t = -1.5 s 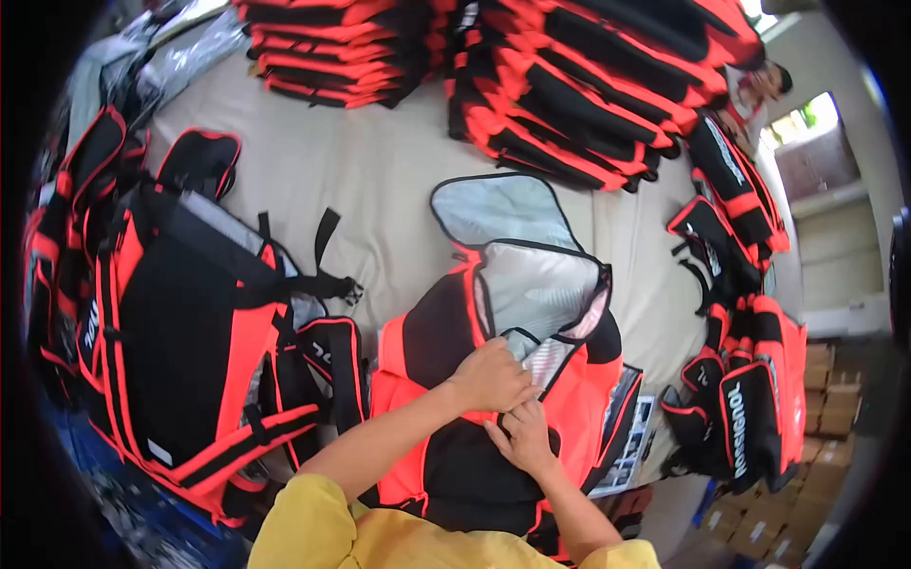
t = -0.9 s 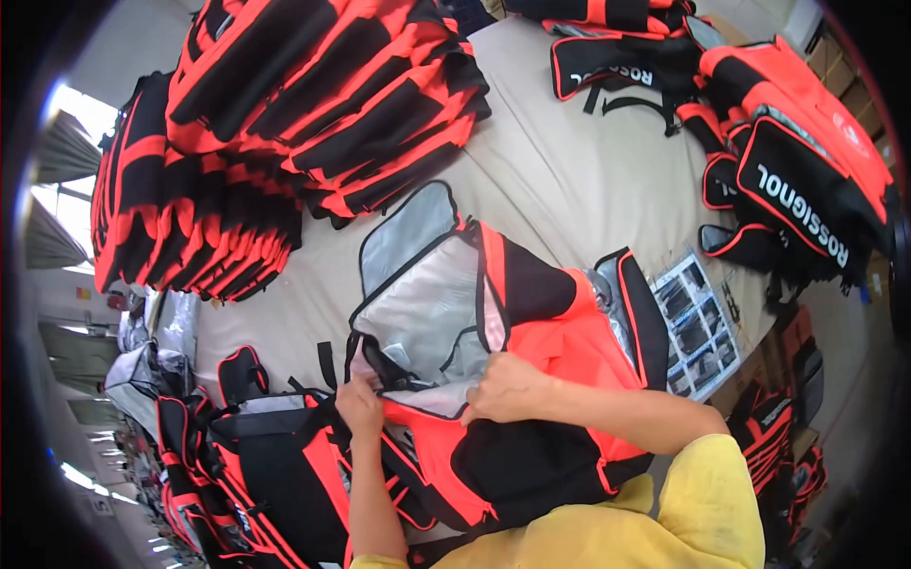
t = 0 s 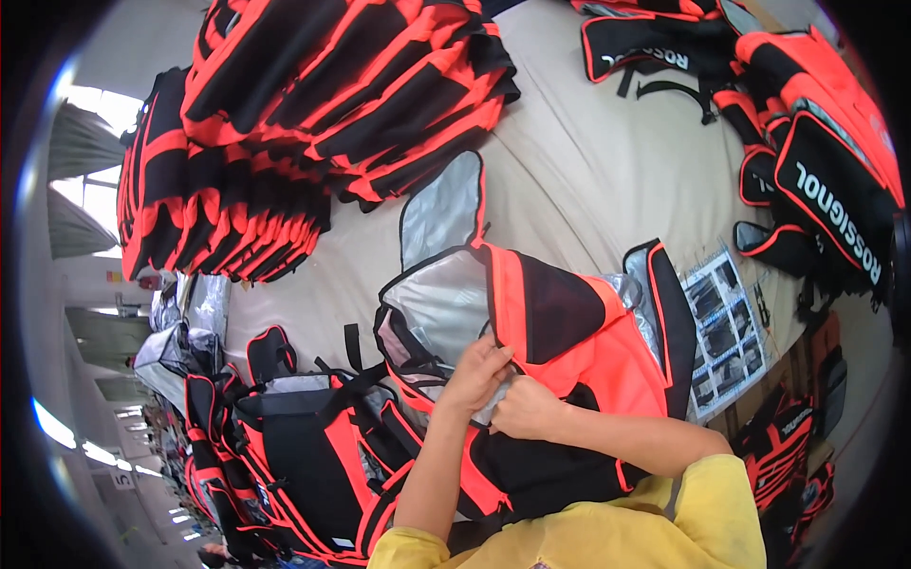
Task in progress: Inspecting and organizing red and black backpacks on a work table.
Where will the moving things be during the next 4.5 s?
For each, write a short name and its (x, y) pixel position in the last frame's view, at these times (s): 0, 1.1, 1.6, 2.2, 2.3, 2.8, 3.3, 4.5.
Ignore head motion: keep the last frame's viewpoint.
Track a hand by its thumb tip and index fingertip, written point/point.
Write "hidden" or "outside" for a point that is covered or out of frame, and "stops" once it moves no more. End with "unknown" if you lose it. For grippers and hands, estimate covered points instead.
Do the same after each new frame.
red and black backpack: (534, 384) (430, 424) (429, 396) (538, 355) (543, 359) (585, 412) (543, 424) (553, 475)
left hand: (513, 346)/(523, 330) (457, 416)/(455, 403) (470, 401)/(448, 384) (529, 338)/(512, 308) (527, 338)/(511, 308) (501, 408)/(496, 388) (493, 500)/(489, 491) (500, 504)/(510, 490)
right hand: (495, 431)/(512, 414) (564, 392)/(568, 382) (572, 439)/(583, 397) (578, 419)/(582, 399) (577, 419)/(582, 399) (613, 411)/(598, 399) (536, 500)/(520, 478) (598, 482)/(595, 464)

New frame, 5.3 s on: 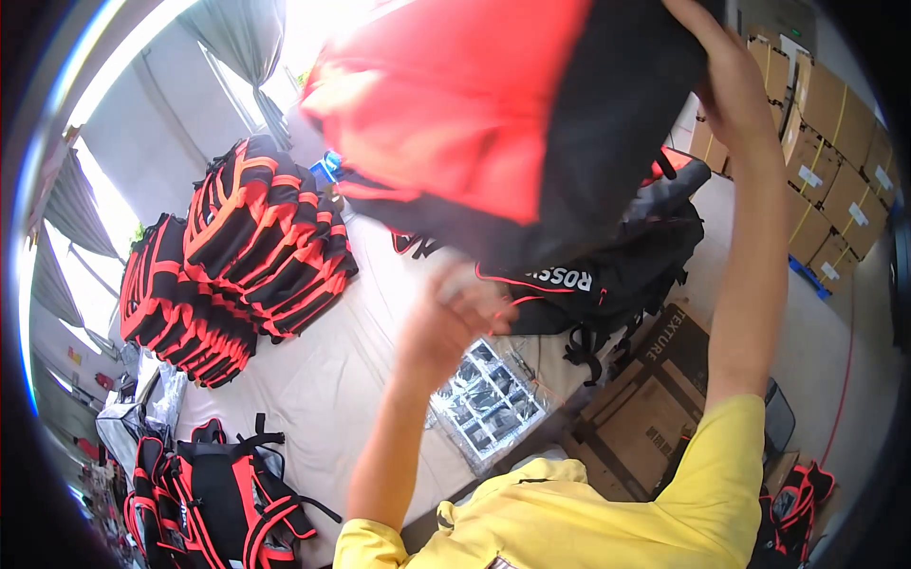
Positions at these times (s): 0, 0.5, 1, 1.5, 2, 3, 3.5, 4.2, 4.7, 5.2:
red and black backpack: (498, 121) (481, 237) stops
red and black backpack: (221, 505) (221, 505) (221, 505) (247, 516) (250, 510) (319, 488) (343, 471) (339, 467) stops
left hand: (432, 304)/(469, 276) (421, 466)/(430, 468) (368, 514)/(379, 514) outside outside (411, 512)/(433, 511) (346, 484)/(320, 485) unknown
right hand: (661, 8)/(641, 7) (487, 258)/(484, 267) (457, 437)/(461, 438) (476, 489)/(485, 493) (515, 478)/(524, 479) (457, 420)/(456, 416) (433, 408)/(423, 392) (440, 408)/(431, 393) (446, 411)/(437, 395) (446, 413)/(437, 394)

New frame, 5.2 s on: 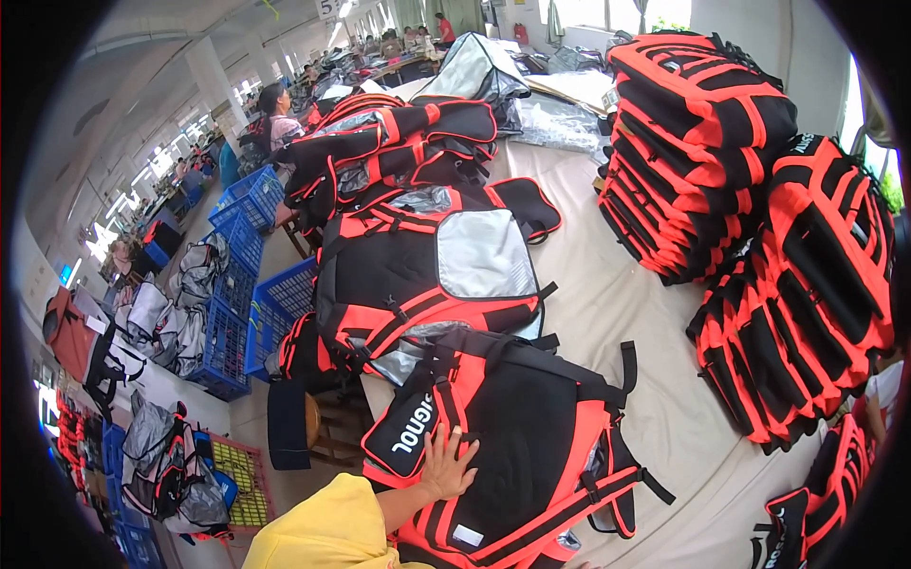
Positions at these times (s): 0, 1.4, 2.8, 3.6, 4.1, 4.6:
red and black backpack: (512, 444) (512, 444) (497, 464) (551, 430) (492, 494) (506, 473)
left hand: (475, 471)/(477, 443) (478, 464)/(482, 437) (478, 417)/(474, 382) (390, 370)/(406, 369) (396, 549)/(421, 531) (434, 536)/(453, 540)
right hand: (566, 567)/(591, 559) (572, 568)/(593, 557) outside unknown

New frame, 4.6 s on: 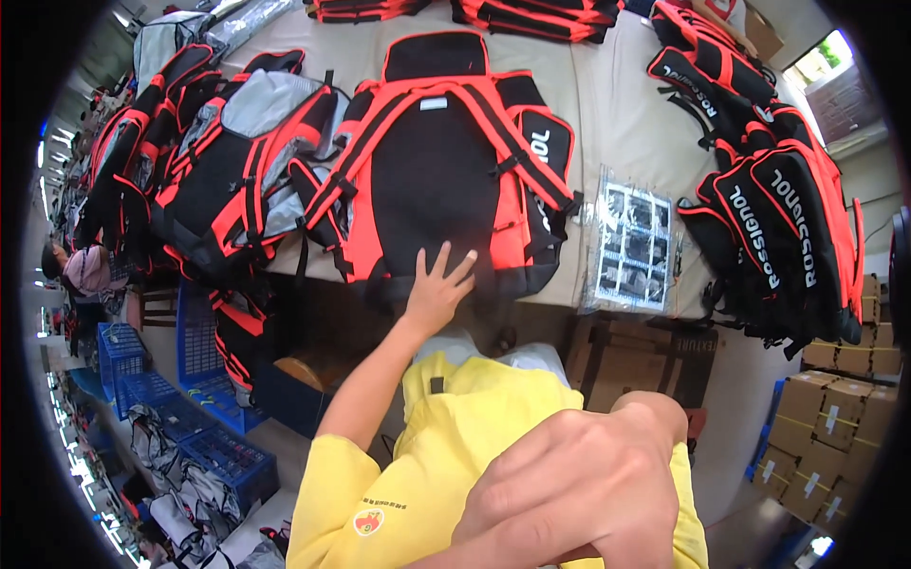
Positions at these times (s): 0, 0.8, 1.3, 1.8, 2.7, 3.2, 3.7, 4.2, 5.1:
red and black backpack: (434, 185) (459, 188) (442, 150) (434, 146) (428, 143) (437, 136) (435, 123) (454, 122) (438, 129)
left hand: (456, 293)/(471, 277) (376, 243)/(367, 245) (371, 195)/(361, 222) (348, 204)/(341, 228) (375, 163)/(376, 160) (403, 184)/(400, 187) (421, 134)/(422, 126) (447, 112)/(464, 125) (365, 234)/(362, 222)
right hand: outside (540, 231)/(562, 207) (380, 216)/(378, 196) (403, 220)/(402, 202) (430, 164)/(429, 151) (395, 156)/(391, 147) (398, 163)/(421, 139) (416, 165)/(439, 148) (434, 149)/(443, 140)

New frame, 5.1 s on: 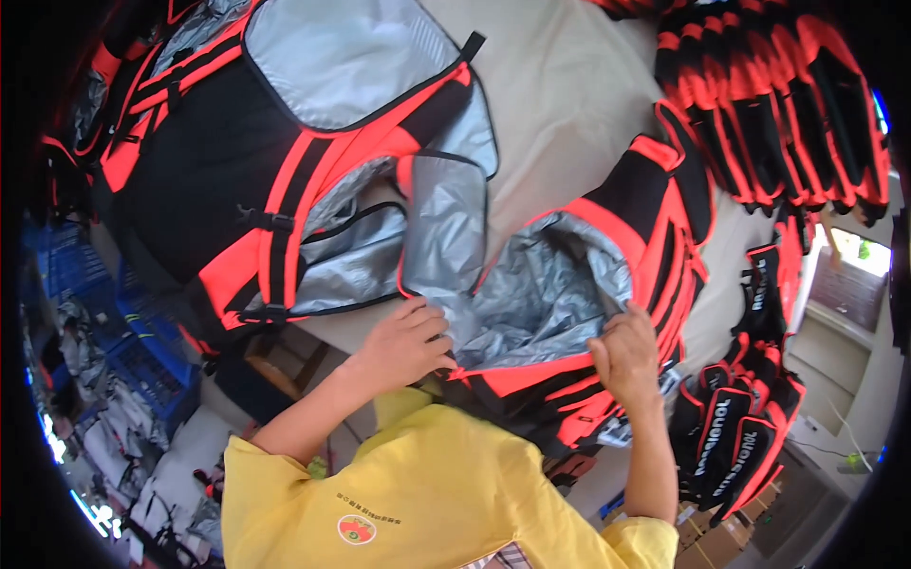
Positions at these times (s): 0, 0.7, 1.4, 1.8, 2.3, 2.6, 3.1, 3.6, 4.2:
red and black backpack: (598, 292) (601, 287) (583, 287) (570, 280) (595, 295) (596, 284) (598, 280) (590, 286) (588, 285)
small black thread snips on a cord: hidden hidden (673, 413) (644, 401) (662, 362) (493, 279) (485, 300) stops
left hand: (449, 367)/(447, 343) (413, 338)/(415, 328) (442, 303)/(436, 286) (418, 320)/(414, 301) (472, 333)/(475, 318) (470, 340)/(467, 312) stops
right hand: (588, 340)/(605, 344) (557, 320)/(577, 327) (667, 402)/(662, 399) (641, 404)/(638, 411) (654, 367)/(656, 361) (494, 291)/(505, 285) (492, 315)/(500, 309) stops

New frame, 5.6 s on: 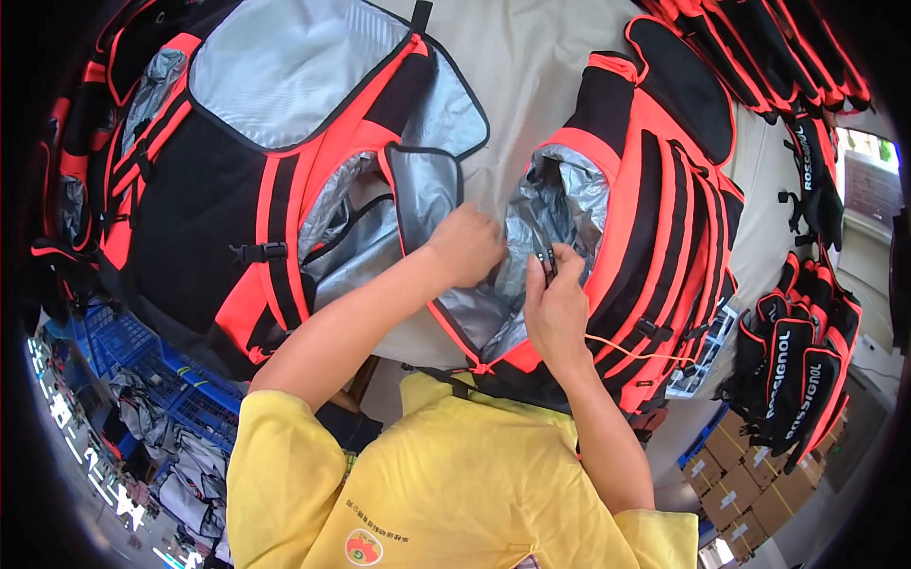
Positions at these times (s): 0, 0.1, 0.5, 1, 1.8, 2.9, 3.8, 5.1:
small black thread snips on a cord: (545, 256) (549, 266) (519, 299) (508, 296) (522, 300) (491, 292) (500, 293) (510, 302)
left hand: (485, 259)/(481, 258) (480, 278)/(479, 274) (444, 335)/(447, 325) (466, 317)/(467, 306) (465, 301)/(474, 305) (467, 304)/(480, 299) (461, 292)/(479, 298) (468, 293)/(479, 292)
right hand: (531, 265)/(556, 250) (536, 270)/(560, 257) (513, 315)/(533, 301) (503, 314)/(522, 295) (512, 308)/(532, 296) (506, 297)/(498, 282) (489, 309)/(498, 295) (502, 313)/(522, 302)

